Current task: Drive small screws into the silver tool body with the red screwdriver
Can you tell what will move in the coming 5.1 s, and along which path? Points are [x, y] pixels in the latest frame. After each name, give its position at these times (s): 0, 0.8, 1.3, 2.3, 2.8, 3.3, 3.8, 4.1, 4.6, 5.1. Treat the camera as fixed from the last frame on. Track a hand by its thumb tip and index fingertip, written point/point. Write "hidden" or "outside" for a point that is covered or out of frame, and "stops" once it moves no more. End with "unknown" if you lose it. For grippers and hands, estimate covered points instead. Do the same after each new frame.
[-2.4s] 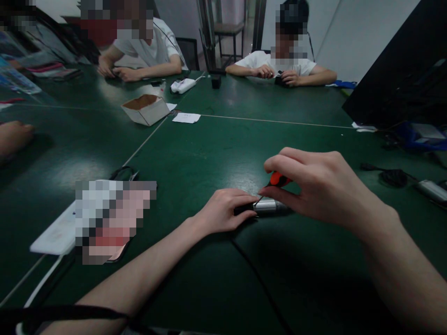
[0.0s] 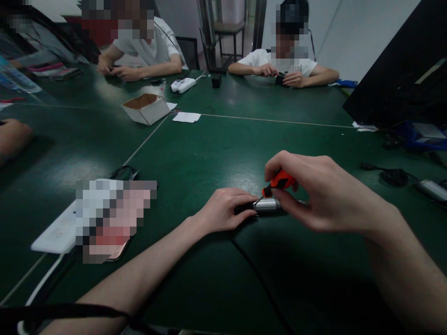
red and black screwdriver: [277, 181] [277, 176] [275, 173] [272, 167] [273, 170] [273, 169] [271, 171] stops
right hand: [278, 196]/[269, 183] [274, 189]/[269, 171] [272, 184]/[265, 165] [269, 179]/[263, 150] [267, 183]/[265, 164] [270, 181]/[260, 156] [265, 184]/[259, 162] [273, 184]/[257, 156] [268, 183]/[259, 162] [267, 181]/[263, 164]

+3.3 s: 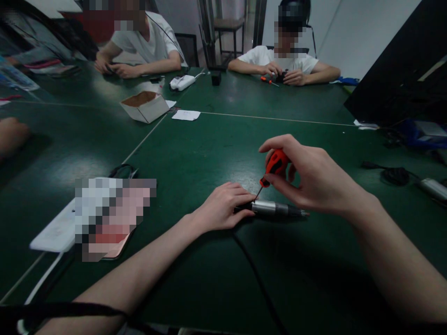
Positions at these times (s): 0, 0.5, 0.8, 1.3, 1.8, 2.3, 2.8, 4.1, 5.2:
right hand: [270, 180]/[260, 154] [265, 182]/[259, 160] [273, 183]/[256, 154] [268, 181]/[259, 160] [267, 180]/[263, 162] [272, 178]/[259, 152] [276, 179]/[261, 154] [261, 183]/[268, 171] [264, 181]/[269, 169]

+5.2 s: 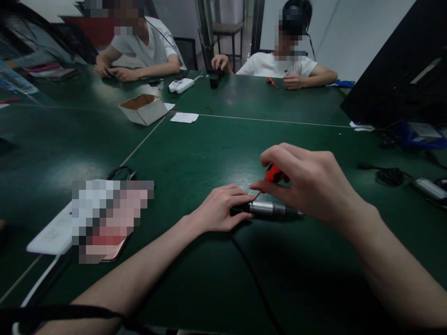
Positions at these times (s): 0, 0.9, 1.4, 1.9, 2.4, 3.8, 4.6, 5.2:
red and black screwdriver: [272, 176] [269, 173] [271, 164] [267, 161] [261, 162] stops
right hand: [259, 182]/[264, 170] [253, 183]/[258, 170] [253, 175]/[264, 154] [254, 175]/[259, 147] [262, 174]/[248, 143] [259, 172]/[258, 145] [254, 175]/[257, 148] [258, 176]/[253, 148]

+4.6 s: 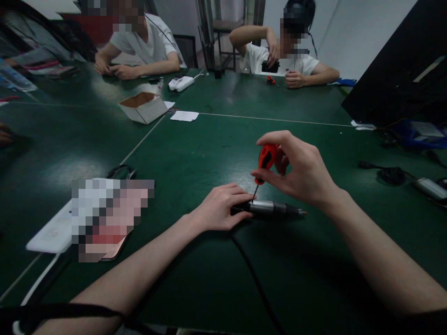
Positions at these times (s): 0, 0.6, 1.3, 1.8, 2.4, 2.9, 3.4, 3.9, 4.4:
right hand: [255, 173]/[258, 146] [258, 175]/[254, 147] [261, 176]/[254, 147] [254, 180]/[253, 146] [253, 181]/[252, 149] [261, 178]/[250, 142] [254, 179]/[255, 149] [250, 177]/[259, 149] [258, 167]/[262, 150]

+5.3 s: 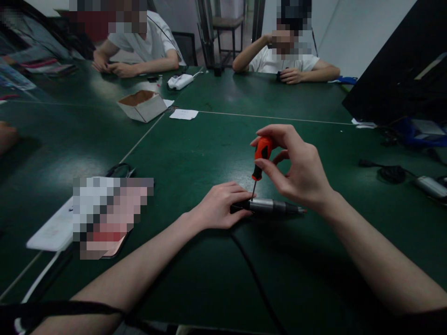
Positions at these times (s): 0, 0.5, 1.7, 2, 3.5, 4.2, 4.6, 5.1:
right hand: [260, 164]/[257, 135] [260, 162]/[251, 138] [257, 160]/[262, 137] [255, 161]/[261, 135] [254, 165]/[258, 134] [255, 162]/[266, 134] [262, 156]/[253, 135] [257, 159]/[268, 136]

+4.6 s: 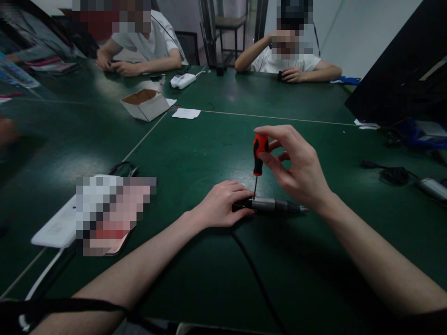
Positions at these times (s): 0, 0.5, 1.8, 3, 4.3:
red and black screwdriver: [260, 154] [270, 155] stops
right hand: [265, 156]/[256, 135] [260, 158]/[272, 135] stops

